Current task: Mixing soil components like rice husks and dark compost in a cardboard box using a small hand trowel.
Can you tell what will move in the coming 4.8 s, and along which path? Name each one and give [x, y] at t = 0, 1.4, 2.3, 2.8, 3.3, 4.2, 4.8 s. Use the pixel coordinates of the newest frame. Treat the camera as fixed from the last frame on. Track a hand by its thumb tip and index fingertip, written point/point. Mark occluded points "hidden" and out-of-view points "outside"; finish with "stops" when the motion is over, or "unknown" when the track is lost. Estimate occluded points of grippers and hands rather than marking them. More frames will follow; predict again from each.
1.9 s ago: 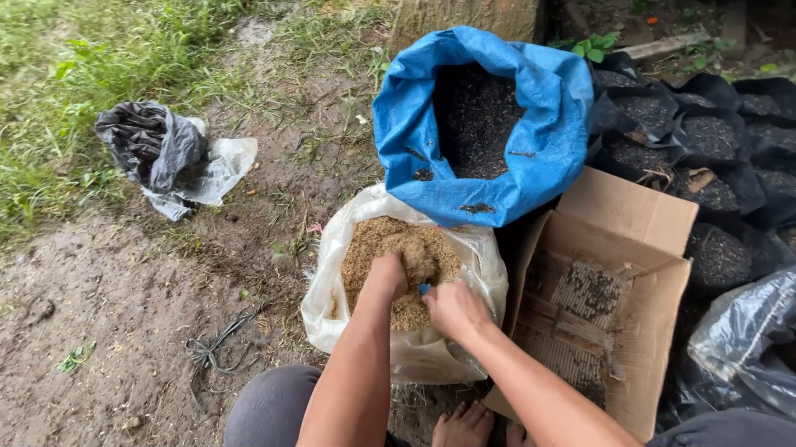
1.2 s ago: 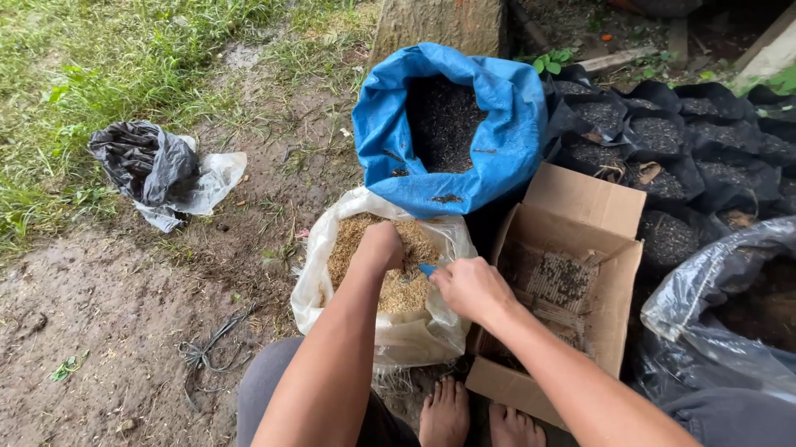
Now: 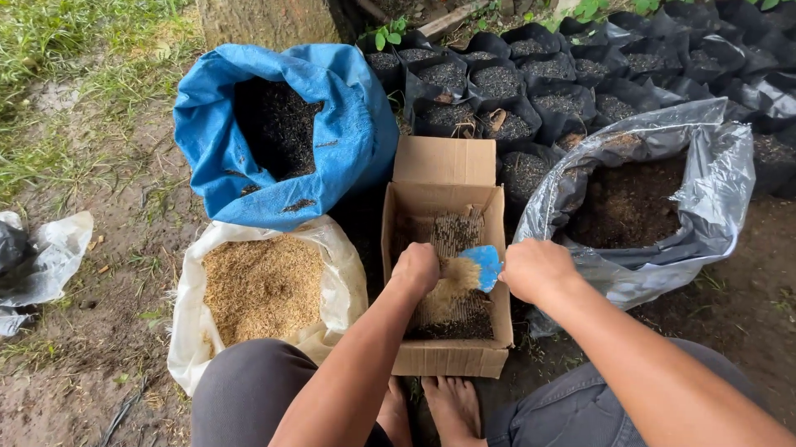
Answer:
small blue hand trowel: [483, 267] [327, 281] [299, 262] [297, 260] [280, 250] [277, 275] [276, 277]
left hand: [424, 270]/[422, 271] [307, 250]/[313, 256] [260, 275]/[258, 274] [196, 279]/[221, 276] [209, 293]/[215, 264] [258, 317]/[233, 271] [271, 315]/[249, 268]
right hand: [505, 268]/[518, 277] [375, 273]/[401, 298] [301, 284]/[322, 275] [316, 288]/[324, 282] [306, 268]/[309, 259] [299, 310]/[302, 299] [283, 310]/[289, 314]

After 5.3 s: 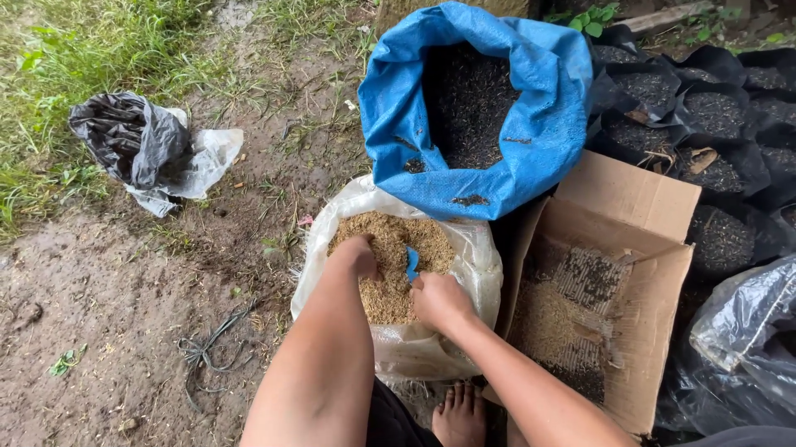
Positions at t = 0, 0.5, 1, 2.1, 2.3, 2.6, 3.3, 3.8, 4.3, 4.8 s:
small blue hand trowel: [412, 262] [428, 285] [465, 304] [661, 364] [647, 360] [638, 338] [657, 334] [638, 335] [639, 352] [483, 327]
left hand: [382, 287]/[373, 241] [391, 278]/[381, 235] [406, 288]/[400, 240] [566, 321]/[567, 308] [568, 323]/[566, 311] [573, 316]/[576, 304] [594, 307]/[601, 295] [590, 305]/[588, 300] [620, 287]/[592, 292] [453, 234]/[448, 238]
right hand: [412, 297]/[413, 298] [430, 318]/[431, 318] [470, 334]/[472, 345] [681, 397]/[677, 401] [676, 395]/[675, 403] [688, 376]/[684, 371] [704, 371]/[690, 372] [678, 381]/[676, 388] [707, 389]/[725, 436] [539, 360]/[546, 355]

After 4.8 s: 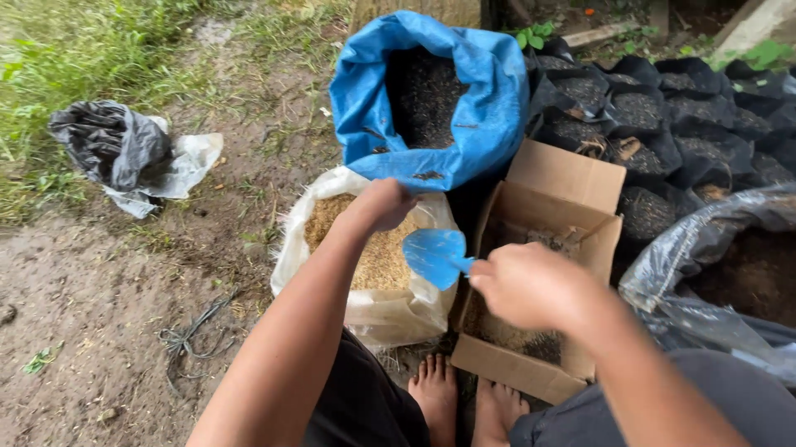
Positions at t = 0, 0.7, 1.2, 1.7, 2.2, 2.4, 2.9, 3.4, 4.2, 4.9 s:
small blue hand trowel: [438, 256] [409, 221] [395, 218] [382, 211] [365, 232] [346, 244] [349, 246] [368, 251] [394, 257] [492, 267]
left hand: [417, 199]/[414, 205] [348, 228]/[342, 227] [331, 225]/[327, 226] [314, 227]/[318, 227] [310, 248]/[310, 240] [308, 255]/[311, 249] [322, 250]/[330, 240] [323, 216]/[323, 225] [348, 206]/[344, 215] [436, 216]/[432, 216]
right hand: [480, 273]/[490, 278] [408, 248]/[422, 240] [401, 253]/[406, 239] [394, 240]/[396, 232] [373, 262]/[375, 262] [354, 270]/[356, 264] [348, 254]/[351, 253] [373, 256]/[382, 248] [405, 260]/[410, 252] [518, 288]/[519, 273]

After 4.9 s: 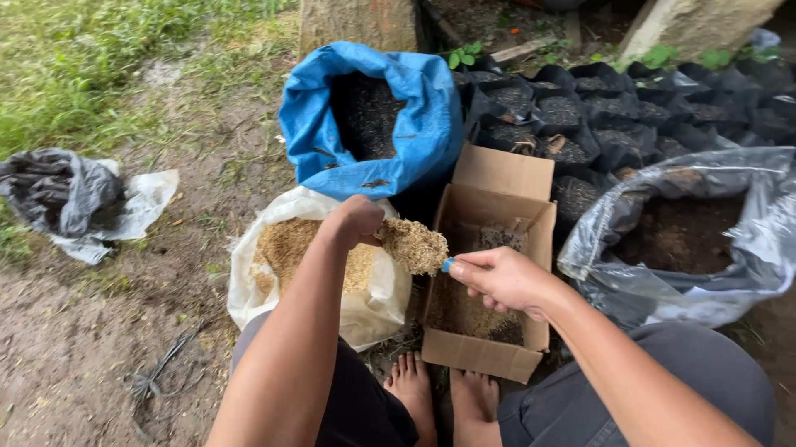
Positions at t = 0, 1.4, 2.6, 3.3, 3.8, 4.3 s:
small blue hand trowel: [432, 256] [517, 266] [509, 252] [371, 254] [330, 267] [315, 269]
left hand: [380, 218]/[379, 219] [483, 262]/[478, 258] [467, 233]/[467, 238] [346, 237]/[342, 233] [276, 277]/[263, 283] [286, 293]/[283, 292]
right hand: [453, 269]/[457, 259] [546, 286]/[548, 288] [542, 272]/[554, 291] [417, 259]/[440, 272] [366, 270]/[373, 264] [346, 272]/[348, 267]

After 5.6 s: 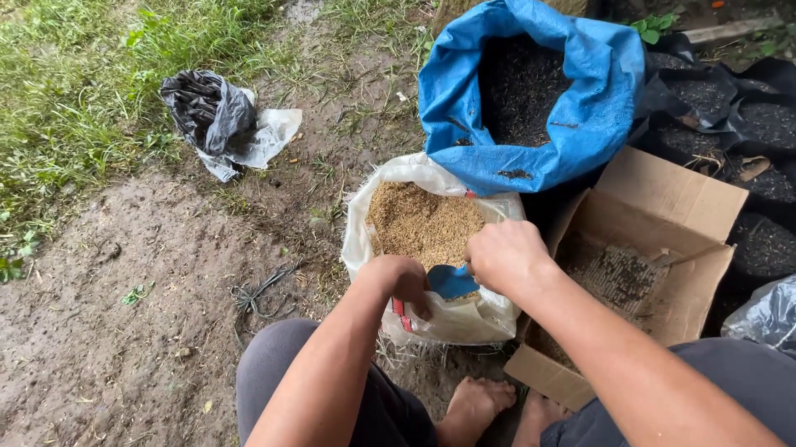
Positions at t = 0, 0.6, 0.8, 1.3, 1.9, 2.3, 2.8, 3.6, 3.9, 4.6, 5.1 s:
small blue hand trowel: [453, 281] [419, 235] [438, 240] [477, 231] [443, 246] [423, 246] [414, 253] [455, 258] [472, 261] [511, 264] [651, 300]
left hand: [425, 321]/[425, 303] [446, 317]/[444, 299] [434, 316]/[437, 304] [445, 267]/[411, 276] [380, 264]/[376, 260] [390, 258]/[387, 253] [382, 247]/[377, 246] [439, 194]/[425, 210] [431, 207]/[422, 215] [460, 190]/[450, 192] [598, 197]/[565, 213]
right hand: [478, 275]/[483, 268] [448, 270]/[453, 255] [458, 276]/[464, 265] [499, 256]/[503, 256] [444, 271]/[452, 279] [419, 275]/[419, 283] [416, 265]/[412, 271] [469, 263]/[468, 257] [488, 267]/[486, 262] [543, 285]/[536, 273] [712, 346]/[693, 322]

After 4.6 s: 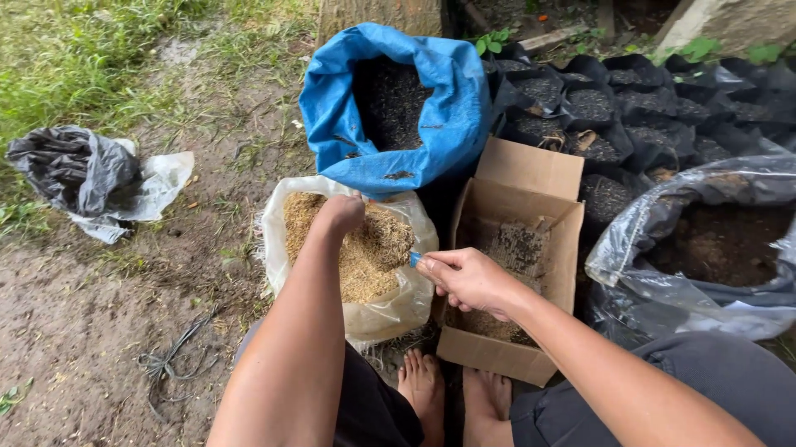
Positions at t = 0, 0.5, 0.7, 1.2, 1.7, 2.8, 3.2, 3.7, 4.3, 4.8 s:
small blue hand trowel: [403, 252] [515, 255] [554, 265] [557, 274] [538, 269] [472, 127] [441, 133] [429, 133] [410, 145] [395, 138]
left hand: [356, 198]/[350, 203] [464, 181]/[447, 200] [499, 199]/[484, 213] [507, 243]/[499, 262] [495, 246]/[491, 254] [444, 178]/[446, 157] [431, 189]/[428, 158] [426, 194]/[413, 171] [403, 195]/[401, 184] [405, 192]/[403, 183]
right hand: [430, 263]/[427, 256] [560, 279]/[549, 265] [598, 287]/[585, 274] [585, 292]/[580, 284] [568, 298]/[574, 288] [515, 151]/[514, 159] [473, 136]/[479, 150] [454, 100]/[460, 111] [426, 123]/[444, 132] [413, 141]/[417, 151]

